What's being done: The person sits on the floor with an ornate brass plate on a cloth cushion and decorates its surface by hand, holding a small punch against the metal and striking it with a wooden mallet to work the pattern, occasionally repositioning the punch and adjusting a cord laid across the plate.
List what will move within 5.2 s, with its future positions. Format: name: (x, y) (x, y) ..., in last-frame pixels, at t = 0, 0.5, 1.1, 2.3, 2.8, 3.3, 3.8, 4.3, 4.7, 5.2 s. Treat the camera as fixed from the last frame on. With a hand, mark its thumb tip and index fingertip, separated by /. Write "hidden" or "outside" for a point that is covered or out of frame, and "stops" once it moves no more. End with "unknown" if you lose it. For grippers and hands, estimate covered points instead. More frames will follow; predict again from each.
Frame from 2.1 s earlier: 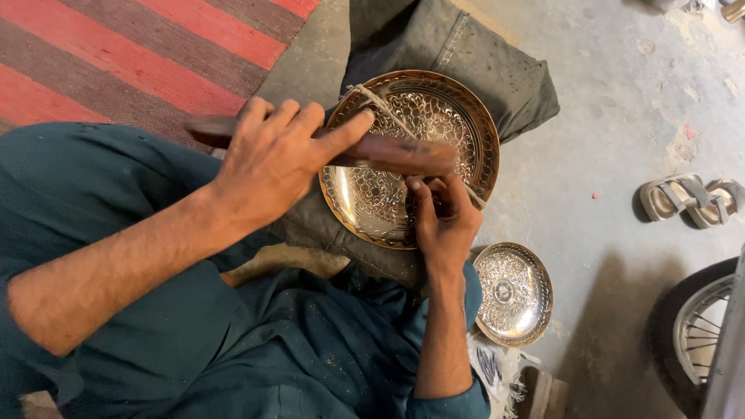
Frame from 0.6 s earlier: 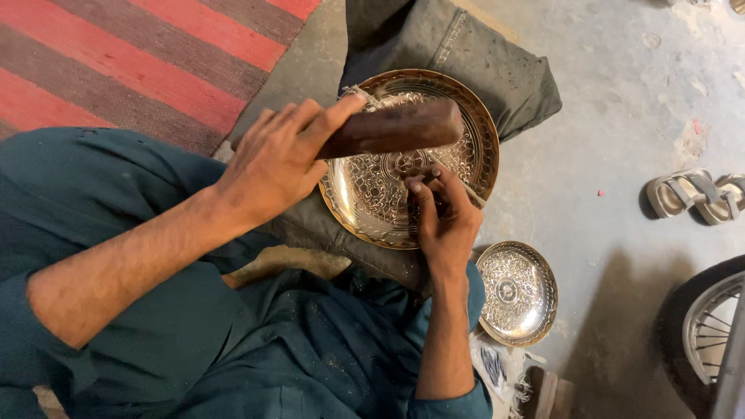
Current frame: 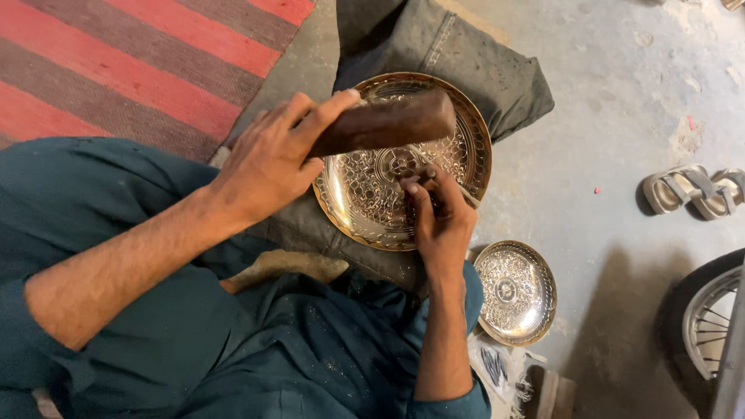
wooden mallet: (347, 129) (348, 134) (313, 148) (245, 312) (245, 312) (257, 305) (288, 220) (307, 166) (320, 162) (336, 158)
small metal punch: (419, 177) (421, 175) (441, 178) hidden hidden (421, 188) (421, 185) stops
knotted beige cord: (463, 191) (463, 191) (463, 191) (418, 138) (417, 138) (396, 137) stops
left hand: (313, 139)/(359, 108) (320, 138)/(364, 105) (288, 155)/(334, 109) (348, 106)/(337, 101) (318, 178)/(313, 162) (269, 329)/(251, 281) (291, 248)/(295, 189) (291, 182)/(329, 127) (313, 174)/(355, 124) (308, 155)/(357, 123)
right hand: (416, 186)/(422, 169) (416, 181)/(425, 170) (438, 177)/(448, 167) (495, 194)/(499, 184) (493, 197)/(500, 184) (417, 195)/(424, 178) (415, 190)/(422, 173) stops

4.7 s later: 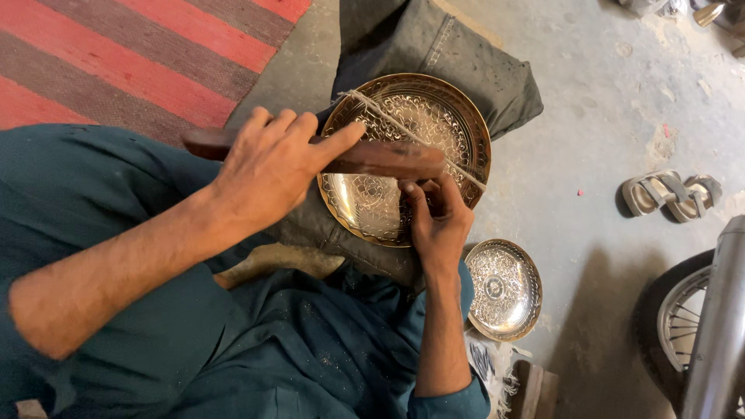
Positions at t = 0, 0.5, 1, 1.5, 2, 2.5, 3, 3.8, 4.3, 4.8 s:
wooden mallet: (326, 155) (342, 151) (325, 150) (341, 144) (331, 149) (345, 138) (345, 140) (307, 154) (312, 166) (349, 144)
small metal punch: (417, 182) (417, 179) (417, 181) (417, 179) (417, 183) (418, 180) (419, 175) (463, 196) (417, 203) (414, 202)
left hand: (315, 167)/(358, 119) (311, 149)/(360, 118) (313, 147)/(361, 117) (315, 146)/(359, 116) (315, 144)/(362, 116) (318, 144)/(361, 110) (322, 161)/(361, 107) (292, 182)/(319, 119) (295, 194)/(328, 137) (321, 146)/(382, 122)
right hand: (411, 186)/(419, 173) (411, 186)/(420, 168) (411, 187)/(421, 169) (412, 187)/(418, 170) (412, 186)/(416, 175) (413, 188)/(418, 168) (414, 183)/(423, 170) (458, 193)/(464, 184) (411, 205)/(419, 192) (405, 205)/(416, 194)

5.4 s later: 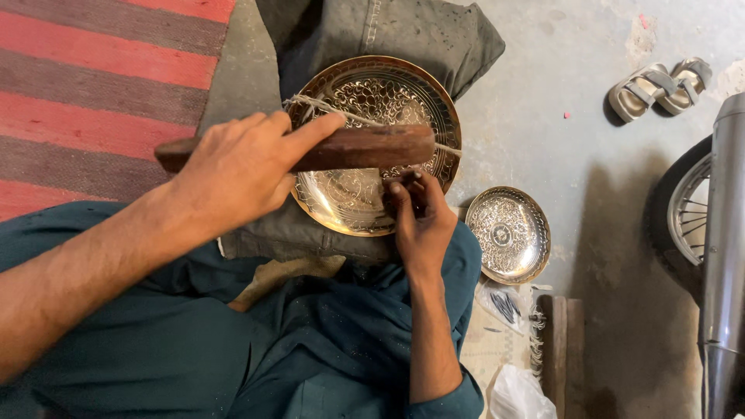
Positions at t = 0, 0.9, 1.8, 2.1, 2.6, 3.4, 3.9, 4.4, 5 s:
wooden mallet: (312, 150) (321, 143) (307, 142) (328, 139) (313, 137) (259, 320) (265, 309) stops
small metal punch: (403, 179) (402, 179) (404, 183) (402, 177) (402, 179) (450, 187) hidden hidden hidden
knotted beige cord: (370, 122) (370, 122) (370, 122) (370, 122) (370, 122) (370, 122) (370, 122) (370, 122) (371, 148)
left hand: (281, 163)/(333, 112) (303, 151)/(345, 106) (304, 147)/(342, 107) (308, 151)/(344, 100) (300, 148)/(345, 106) (276, 336)/(246, 283) (301, 195)/(286, 180) (313, 196)/(298, 190) (302, 108)/(298, 101)
right hand: (398, 186)/(407, 169) (394, 184)/(403, 175) (397, 184)/(406, 168) (396, 185)/(403, 173) (396, 186)/(406, 170) (440, 163)/(446, 154) (433, 150)/(423, 147) (392, 184)/(385, 178) (382, 191)/(377, 186)

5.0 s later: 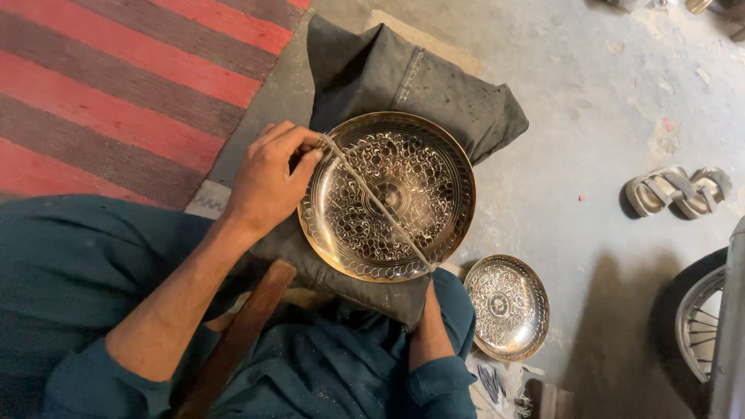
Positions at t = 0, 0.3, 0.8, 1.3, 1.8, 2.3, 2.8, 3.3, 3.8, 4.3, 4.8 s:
wooden mallet: (239, 340) (239, 340) (239, 340) (239, 340) (239, 340) (230, 331) (269, 249) (296, 205) (312, 188) (300, 192) (303, 182)
small metal punch: hidden hidden hidden hidden (440, 268) (402, 216) (395, 218) stops
knotted beige cord: (377, 203) (372, 202) (386, 172) (360, 158) (362, 170) stops
left hand: (319, 151)/(317, 145) (316, 152)/(314, 143) (310, 146)/(308, 134) (307, 148)/(301, 128) (230, 294)/(235, 276) (253, 353)/(238, 307) (260, 275)/(264, 225) (271, 230)/(295, 177) (291, 208)/(330, 152) (288, 186)/(336, 160) (298, 175)/(334, 149)
right hand: (383, 240)/(380, 235) (394, 249)/(391, 242) (470, 205)/(472, 196) (462, 263)/(463, 266) (442, 262)/(444, 249) (396, 224)/(403, 208) stops

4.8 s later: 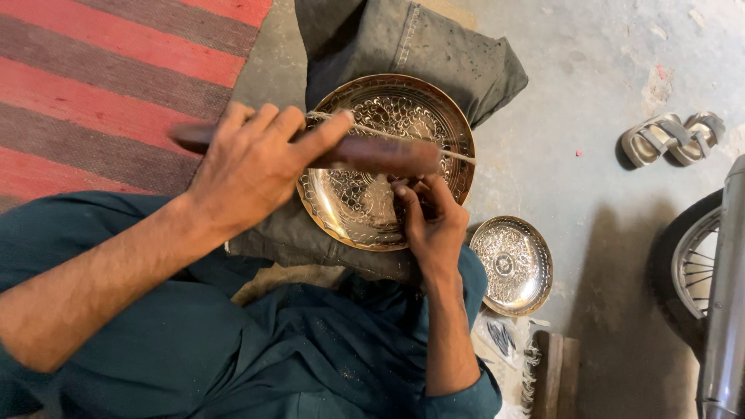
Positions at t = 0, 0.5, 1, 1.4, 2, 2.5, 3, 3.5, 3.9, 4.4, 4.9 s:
wooden mallet: (317, 150) (327, 151) (321, 154) (333, 148) (313, 149) (307, 151) (316, 169) (337, 145) (322, 149) (329, 144) (342, 140)
small metal punch: (409, 183) (408, 182) (408, 185) (409, 182) (411, 182) (423, 172) (417, 175) stops
left hand: (309, 144)/(345, 113) (300, 151)/(344, 118) (309, 149)/(345, 119) (308, 151)/(348, 119) (295, 146)/(348, 118) (286, 147)/(333, 116) (304, 200)/(330, 129) (315, 160)/(354, 106) (306, 142)/(357, 117) (320, 138)/(360, 108) (317, 158)/(352, 101)
right hand: (402, 189)/(410, 169) (402, 188)/(410, 170) (404, 188)/(407, 173) (404, 188)/(408, 171) (406, 186)/(410, 173) (412, 181)/(417, 160) (413, 181)/(424, 163) stops

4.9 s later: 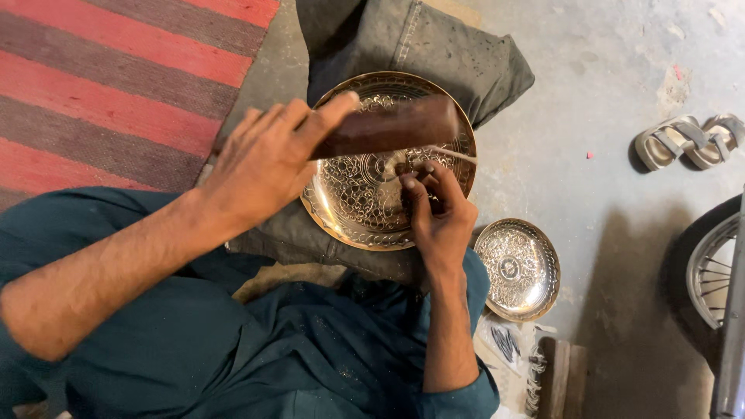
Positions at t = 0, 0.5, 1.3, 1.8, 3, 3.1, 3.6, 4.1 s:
wooden mallet: (335, 135) (322, 137) (335, 137) (348, 126) (268, 316) stops
knotted beige cord: (445, 151) (445, 151) (445, 151) (445, 151) (445, 151) (445, 151) (445, 151) (402, 144)
left hand: (314, 155)/(349, 97) (309, 130)/(359, 106) (314, 164)/(356, 97) (324, 125)/(377, 85) (277, 346)/(253, 289) (289, 332)/(257, 278) (303, 207)/(291, 189) (311, 163)/(299, 160)
right hand: (413, 181)/(423, 164) (413, 180)/(424, 163) (422, 176)/(434, 163) (418, 177)/(427, 168) (413, 213)/(418, 212) (407, 213)/(412, 211) (403, 210)/(407, 208) (401, 200)/(405, 197)

